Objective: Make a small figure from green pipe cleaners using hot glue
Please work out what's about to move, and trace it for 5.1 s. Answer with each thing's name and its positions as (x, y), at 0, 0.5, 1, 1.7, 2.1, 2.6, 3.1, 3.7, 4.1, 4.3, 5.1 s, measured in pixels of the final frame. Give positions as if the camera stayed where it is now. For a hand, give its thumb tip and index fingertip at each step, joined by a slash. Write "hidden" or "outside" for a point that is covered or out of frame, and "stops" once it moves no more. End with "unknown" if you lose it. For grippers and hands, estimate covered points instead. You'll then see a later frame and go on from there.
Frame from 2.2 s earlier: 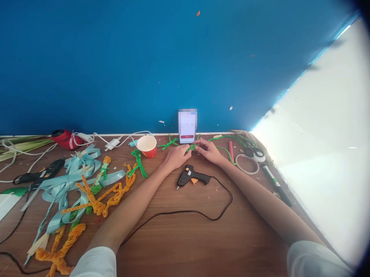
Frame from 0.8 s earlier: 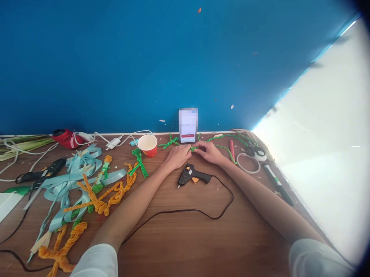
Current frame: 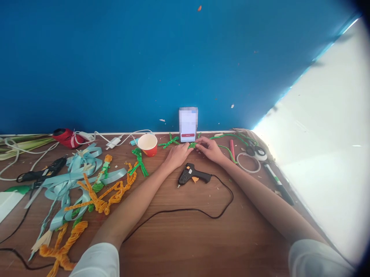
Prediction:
green pipe cleaner figure: (193, 145) (193, 147) (193, 147) (194, 143) (188, 140) (190, 139) (189, 140) (183, 144) (183, 143) (183, 143) (198, 136)
long green pipe cleaner: (226, 148) (226, 148) (226, 148) (226, 148) (226, 148) (226, 148) (226, 148) (226, 148) (226, 148) (226, 148) (210, 136)
left hand: (192, 149)/(188, 150) (192, 149)/(189, 151) (191, 149)/(189, 150) (192, 148)/(189, 151) (188, 143)/(189, 142) (190, 144)/(189, 144) (189, 143)/(189, 142) (185, 140)/(183, 144) (185, 139)/(186, 143) (183, 137)/(186, 141) (200, 145)/(202, 141)
right hand: (196, 145)/(195, 144) (196, 147)/(196, 148) (195, 148)/(195, 149) (201, 140)/(200, 140) (196, 147)/(192, 147) (194, 148)/(194, 152) (193, 151)/(190, 152) (206, 141)/(202, 135) (204, 142)/(202, 139) (202, 143)/(200, 141) (212, 126)/(205, 126)

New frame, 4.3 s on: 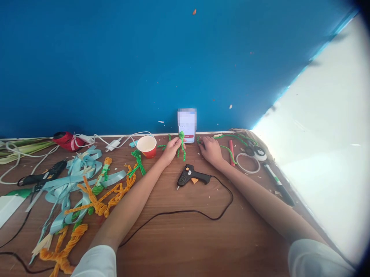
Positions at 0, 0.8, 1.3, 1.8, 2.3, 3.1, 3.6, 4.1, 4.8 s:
green pipe cleaner figure: (182, 144) (197, 138) (200, 152) (205, 151) (197, 134) (194, 133) (194, 138) (195, 140) (194, 141)
long green pipe cleaner: (225, 148) (208, 137) (198, 149) (200, 164) (211, 155) (198, 143) (200, 158) (198, 162) (184, 179)
left hand: (182, 139)/(186, 142) (199, 147)/(201, 142) (207, 158)/(200, 163) (207, 159)/(198, 162) (199, 139)/(198, 145) (195, 138)/(195, 140) (196, 142)/(199, 143) (196, 141)/(198, 145) (193, 145)/(194, 148)
right hand: (202, 144)/(200, 142) (210, 128)/(203, 127) (200, 143)/(191, 144) (209, 134)/(199, 136) (203, 140)/(197, 139) (196, 144)/(197, 152) (202, 134)/(199, 132) (201, 136)/(197, 136) (200, 138)/(194, 140)

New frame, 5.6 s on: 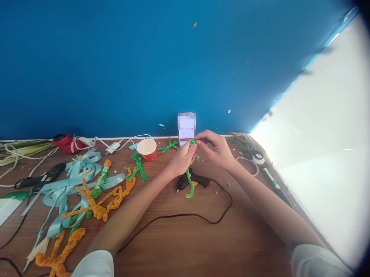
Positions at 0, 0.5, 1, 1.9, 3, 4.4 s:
long green pipe cleaner: (190, 179) (189, 183) (188, 184) (188, 176) (202, 173) (200, 174)
left hand: (198, 143)/(200, 148) (198, 146)/(198, 151) (199, 147)/(199, 153) (193, 138)/(198, 150) (196, 140)/(196, 137) (197, 141)/(197, 139)

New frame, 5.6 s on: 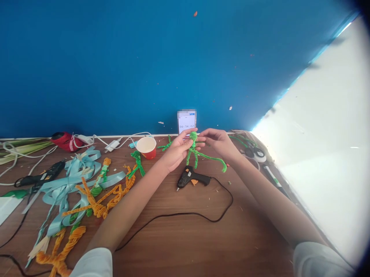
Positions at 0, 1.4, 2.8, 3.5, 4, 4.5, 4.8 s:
green pipe cleaner figure: (193, 148) (189, 147) (187, 141) (185, 137) (194, 146) (193, 161) (193, 161)
long green pipe cleaner: (209, 158) (190, 131) (194, 147) (192, 141) (202, 141) (192, 135) (197, 139)
left hand: (197, 140)/(199, 130) (194, 140)/(198, 138) (190, 139)/(192, 141) (188, 136)/(186, 138) (196, 152)/(195, 146) (182, 135)/(188, 135) (190, 140)/(192, 140)
right hand: (203, 137)/(199, 137) (201, 139)/(202, 145) (198, 150)/(196, 149) (197, 144)/(197, 147) (203, 135)/(201, 138) (203, 140)/(200, 140) (203, 141)/(198, 136)

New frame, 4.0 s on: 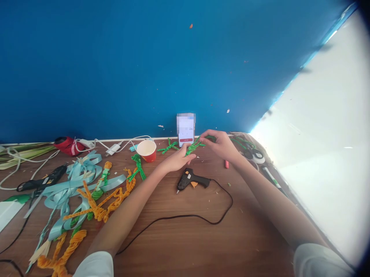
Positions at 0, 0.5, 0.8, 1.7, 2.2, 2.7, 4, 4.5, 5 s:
green pipe cleaner figure: (193, 148) (191, 163) stops
long green pipe cleaner: (201, 143) (191, 138) (196, 142) (195, 143) (192, 148) (194, 148) (189, 156) (189, 157) (190, 150)
left hand: (196, 154)/(195, 148) (182, 138)/(187, 138) (189, 143)/(192, 143) (197, 150)/(200, 145) (192, 146)/(194, 150) (192, 147)/(195, 149) (193, 142)/(196, 148) stops
right hand: (202, 138)/(200, 141) (202, 143)/(199, 143) (202, 144)/(197, 139) (201, 139)/(202, 138) (197, 140)/(198, 141) (198, 140)/(199, 143) (198, 148)/(193, 147) (198, 147)/(191, 145) (194, 145)/(194, 145)

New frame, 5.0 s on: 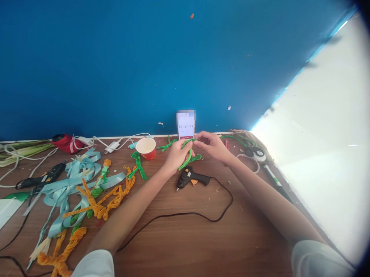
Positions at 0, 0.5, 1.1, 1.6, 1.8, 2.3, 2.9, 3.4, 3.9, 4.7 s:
long green pipe cleaner: (190, 148) (190, 148) (191, 144) (190, 141) (190, 141) (192, 144) (196, 144) (198, 138) (195, 145) (196, 134)
left hand: (194, 141)/(196, 143) (193, 141)/(193, 149) (191, 139)/(193, 146) (188, 139)/(189, 147) (187, 140)/(188, 148) (190, 142)/(188, 149) (194, 146)/(187, 158) (185, 141)/(184, 151) (195, 146)/(197, 151) unknown
right hand: (194, 142)/(194, 142) (193, 141)/(195, 143) (193, 141)/(194, 141) (192, 144)/(191, 142) (192, 145)/(190, 143) (193, 145)/(192, 145) (203, 140)/(205, 149) (212, 133)/(214, 142) (202, 143)/(202, 149) (213, 132)/(213, 142)

